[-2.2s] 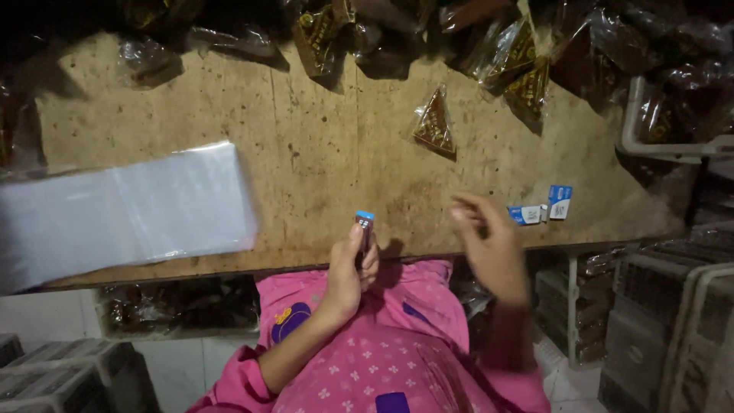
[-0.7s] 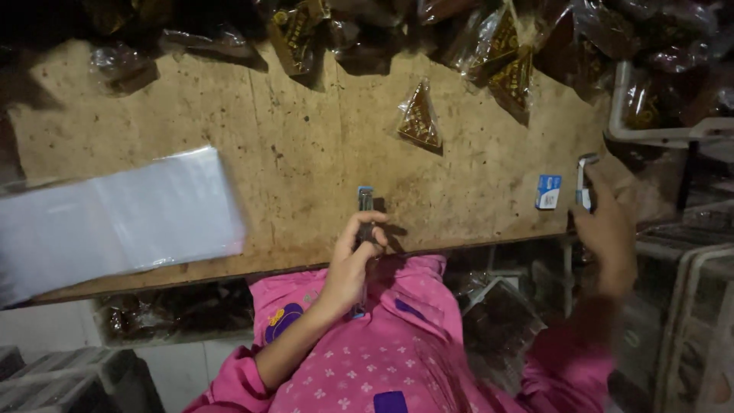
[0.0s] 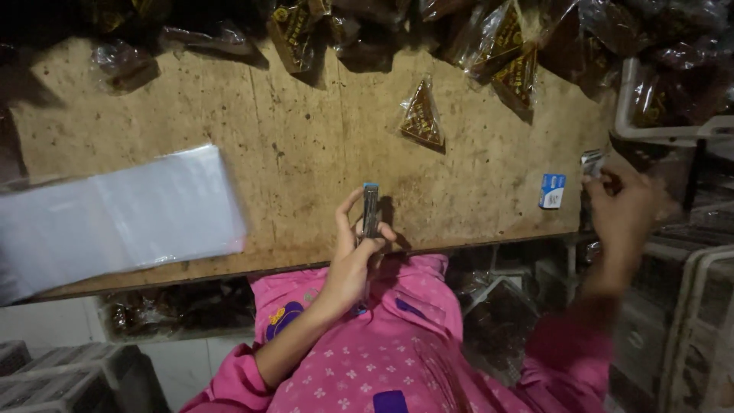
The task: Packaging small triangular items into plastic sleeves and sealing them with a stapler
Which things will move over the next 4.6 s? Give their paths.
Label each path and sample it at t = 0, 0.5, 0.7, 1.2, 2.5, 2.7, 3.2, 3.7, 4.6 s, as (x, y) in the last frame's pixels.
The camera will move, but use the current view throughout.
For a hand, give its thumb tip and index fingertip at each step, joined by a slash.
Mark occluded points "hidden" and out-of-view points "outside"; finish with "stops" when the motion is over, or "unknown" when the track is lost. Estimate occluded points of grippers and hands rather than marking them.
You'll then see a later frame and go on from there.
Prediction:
blue and metal stapler: (369, 227) (366, 221) (363, 219) (355, 222) (367, 220) (369, 218) (350, 213) (358, 204) (347, 204)
open blue staple box: (592, 170) (592, 167) (590, 160) (590, 164) (589, 182) (589, 184) (591, 190) stops
strip of staples: hidden hidden hidden hidden hidden hidden hidden (374, 189) (353, 210)
left hand: (383, 241)/(362, 192) (377, 234)/(359, 186) (372, 232)/(358, 185) (365, 231)/(349, 185) (372, 233)/(364, 184) (376, 230)/(364, 179) (356, 219)/(348, 164) (363, 217)/(358, 162) (361, 221)/(355, 163)
right hand: (590, 180)/(606, 162) (606, 155)/(615, 148) (590, 161)/(601, 140) (594, 158)/(600, 148) (598, 150)/(609, 134) (577, 135)/(591, 124) (560, 133)/(557, 124) (389, 187)/(382, 179) (366, 209)/(358, 201)

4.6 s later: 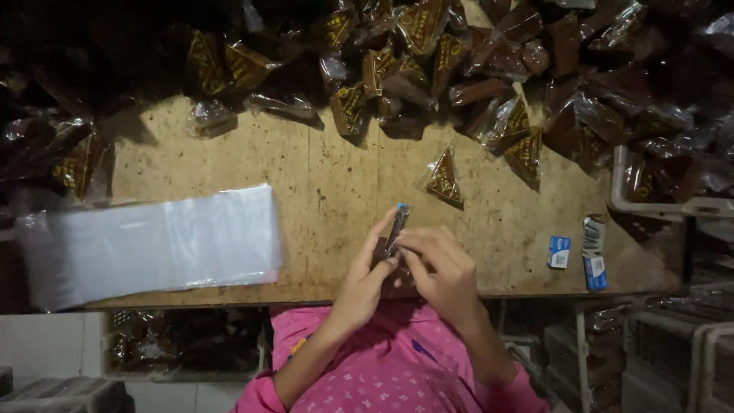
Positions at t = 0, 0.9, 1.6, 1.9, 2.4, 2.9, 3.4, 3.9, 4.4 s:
blue and metal stapler: (390, 241) (393, 243) (382, 248) (372, 244) (448, 223) (464, 239) (482, 256) stops
left hand: (397, 259)/(396, 209) (393, 252)/(398, 218) (337, 204)/(376, 192) (312, 200)/(348, 195) (281, 236)/(246, 228) (240, 232)/(253, 247) (240, 221)/(249, 230) (251, 227)/(251, 240) (248, 232)/(255, 244)
right hand: (404, 248)/(399, 239) (392, 261)/(399, 207) (380, 220)/(391, 178) (354, 279)/(358, 195) (416, 204)/(439, 151) outside (378, 67)/(387, 9) (248, 172)/(229, 126) (307, 93)/(350, 113)

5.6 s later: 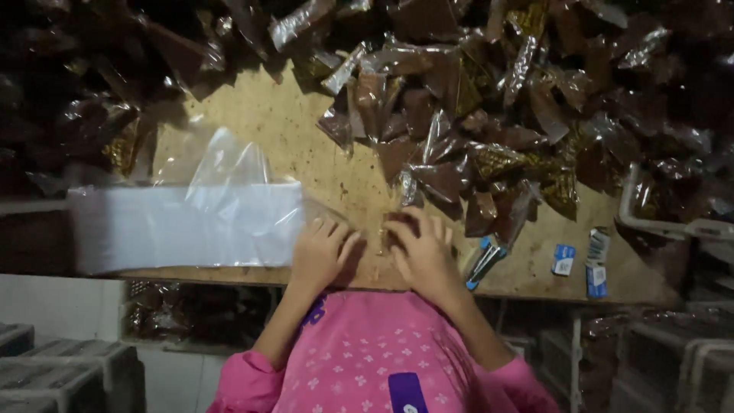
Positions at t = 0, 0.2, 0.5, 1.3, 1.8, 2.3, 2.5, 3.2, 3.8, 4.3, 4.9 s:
clear plastic sleeve: (258, 189) (277, 183) (326, 185) (319, 186) (320, 181) (322, 181) (319, 177) (323, 177) (321, 181) (324, 190) (332, 190)
wrapped brown triangular packet: (397, 229) (399, 230) (402, 241) (418, 254) (418, 254) (423, 235) (413, 201) hidden hidden hidden hidden
wrapped brown triangular packet: (395, 156) (395, 156) (395, 156) (395, 156) (395, 156) (395, 156) (395, 156) (391, 156) (393, 213) (372, 265) (366, 239)
left hand: (358, 235)/(346, 233) (359, 243)/(353, 245) (352, 245)/(347, 218) (354, 230)/(345, 232) (349, 224)/(339, 233) (363, 233)/(345, 230) (356, 224)/(344, 228) (369, 238)/(342, 229) (365, 247)/(345, 226) (349, 246)/(351, 238) (385, 257)/(372, 246)
right hand: (396, 253)/(387, 226) (400, 267)/(375, 238) (409, 253)/(406, 225) (663, 251)/(660, 279) (442, 279)/(443, 245) (404, 235)/(425, 223) (421, 181)/(426, 172) (356, 156)/(412, 140) (369, 217)/(410, 187) (380, 291)/(372, 246) (410, 228)/(414, 218)

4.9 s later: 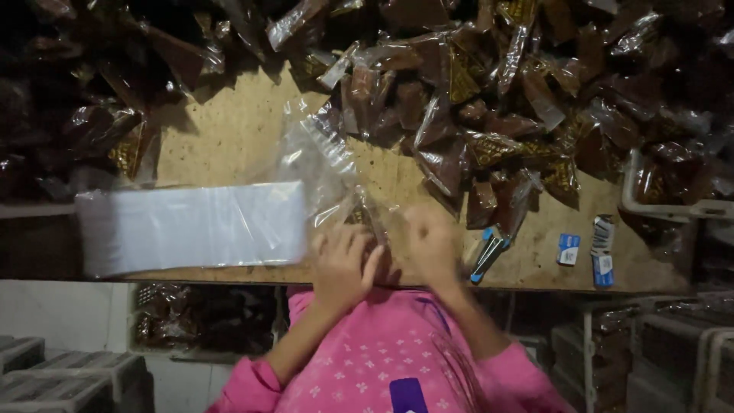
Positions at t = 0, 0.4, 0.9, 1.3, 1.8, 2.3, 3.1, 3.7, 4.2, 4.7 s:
clear plastic sleeve: (330, 184) (315, 175) (324, 180) (332, 177) (335, 182) (319, 175) (312, 161) (309, 159) (317, 171) (324, 174)
wrapped brown triangular packet: hidden (367, 89) (395, 214) (389, 229) (378, 218) hidden hidden hidden hidden hidden
wrapped brown triangular packet: hidden hidden hidden hidden (442, 184) (442, 184) (446, 176) (420, 208) (384, 232) (380, 213)
left hand: (385, 247)/(371, 236) (375, 111)/(347, 74) (404, 242)/(394, 198) (397, 233)/(387, 203) (405, 254)/(388, 206) (379, 230)/(363, 192) (361, 232)/(361, 188) (362, 228)/(354, 184) (374, 237)/(369, 231) (394, 231)/(387, 229)
right hand: (410, 219)/(413, 209) (411, 219)/(414, 191) (417, 213)/(426, 189) (420, 215)/(448, 182) (374, 243)/(401, 215) (382, 229)/(378, 205) (417, 195)/(450, 182) (396, 217)/(434, 186) (386, 222)/(382, 214) (398, 230)/(396, 211)

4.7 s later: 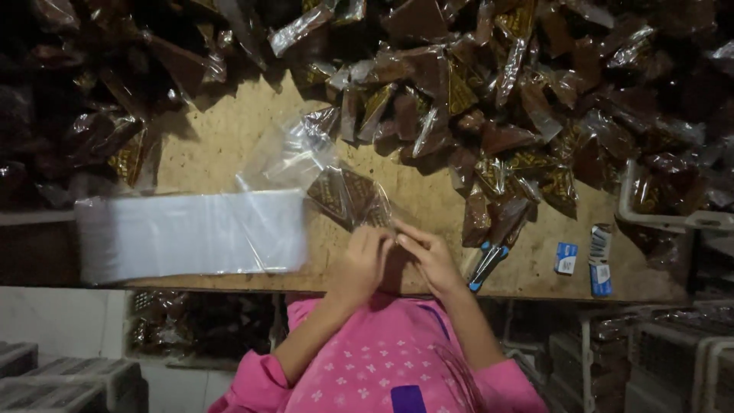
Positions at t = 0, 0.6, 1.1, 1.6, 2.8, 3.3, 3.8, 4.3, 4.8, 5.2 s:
clear plastic sleeve: (323, 184) (318, 183) (318, 183) (322, 180) (311, 169) (312, 164) (308, 168) (317, 178) (330, 182) (335, 184)
wrapped brown triangular packet: hidden (457, 214) (436, 203) (418, 248) hidden hidden hidden hidden hidden hidden
wrapped brown triangular packet: hidden hidden hidden hidden hidden (485, 130) (407, 219) (374, 235) (392, 223) hidden
left hand: (393, 240)/(386, 238) (418, 170)/(428, 153) (419, 202)/(424, 200) (377, 236)/(378, 193) (339, 221)/(345, 237) (338, 226)/(341, 226) (349, 254)/(348, 242) (367, 248)/(366, 242) (398, 239)/(393, 237) (402, 228)/(398, 226)
right hand: (397, 238)/(395, 219) (442, 218)/(453, 206) (412, 223)/(443, 184) (419, 266)/(415, 237) (429, 225)/(435, 206) (472, 154)/(507, 122) (390, 233)/(421, 198) (382, 262)/(374, 227) (393, 233)/(401, 215) (411, 244)/(410, 228)

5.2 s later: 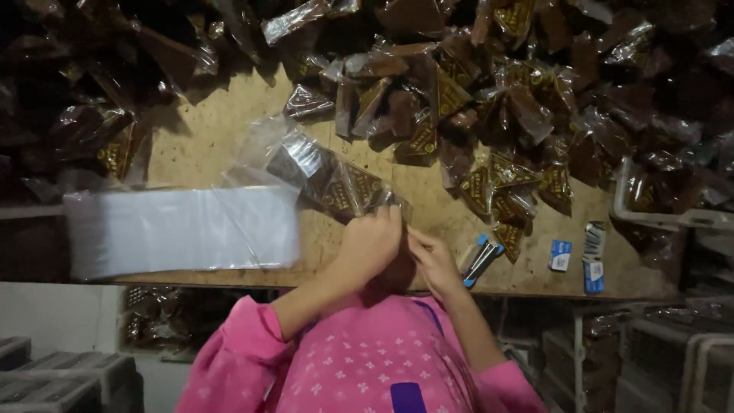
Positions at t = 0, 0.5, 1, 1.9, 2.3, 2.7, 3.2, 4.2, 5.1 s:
blue and metal stapler: (483, 260) (483, 260) (483, 260) (483, 260) (483, 260) (483, 260) (483, 260) (475, 254) (499, 273)
clear plastic sleeve: (327, 178) (337, 189) (420, 251) (414, 261) (412, 253) (406, 244) (416, 252) (406, 251) (427, 250)
left hand: (394, 222)/(391, 220) (410, 272)/(409, 238) (428, 283)/(431, 236) (428, 298)/(429, 264) (405, 263)/(401, 257) (409, 250)/(407, 261) (418, 265)/(412, 261) (421, 268)/(409, 277) (457, 284)/(453, 275)
right hand: (404, 239)/(404, 222) (436, 210)/(413, 205) (479, 271)/(553, 184) (421, 278)/(451, 291) (419, 264)/(450, 204) (415, 257)/(419, 221) (418, 267)/(420, 248) (465, 263)/(474, 247) (553, 311)/(480, 260)

